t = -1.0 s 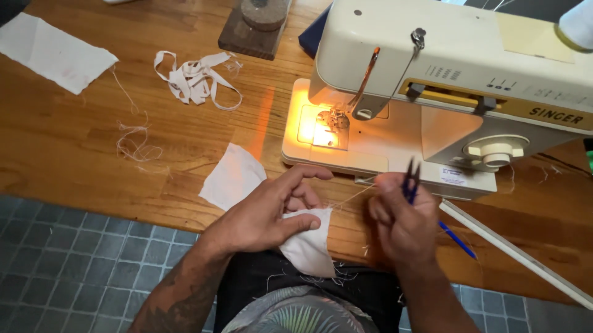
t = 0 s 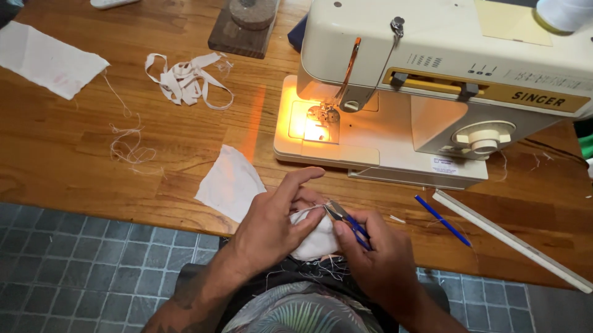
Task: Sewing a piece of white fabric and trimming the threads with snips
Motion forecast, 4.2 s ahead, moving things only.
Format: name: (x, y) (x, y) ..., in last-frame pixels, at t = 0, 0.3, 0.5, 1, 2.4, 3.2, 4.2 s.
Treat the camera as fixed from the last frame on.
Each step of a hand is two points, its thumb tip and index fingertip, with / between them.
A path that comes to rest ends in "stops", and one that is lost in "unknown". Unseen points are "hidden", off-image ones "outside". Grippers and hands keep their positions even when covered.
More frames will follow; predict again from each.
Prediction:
blue thread snips: (348, 223) (351, 224) (358, 225) (348, 225) (354, 227) (361, 215) (371, 197)
left hand: (321, 213)/(321, 174) (323, 211)/(321, 173) (323, 213)/(317, 170) (324, 211)/(320, 169) (323, 205)/(317, 167) (326, 205)/(319, 179) (332, 221)/(350, 209)
right hand: (339, 228)/(344, 224) (342, 226)/(346, 221) (347, 230)/(354, 220) (338, 228)/(345, 219) (344, 228)/(349, 221) (337, 220)/(351, 210) (354, 188)/(356, 183)

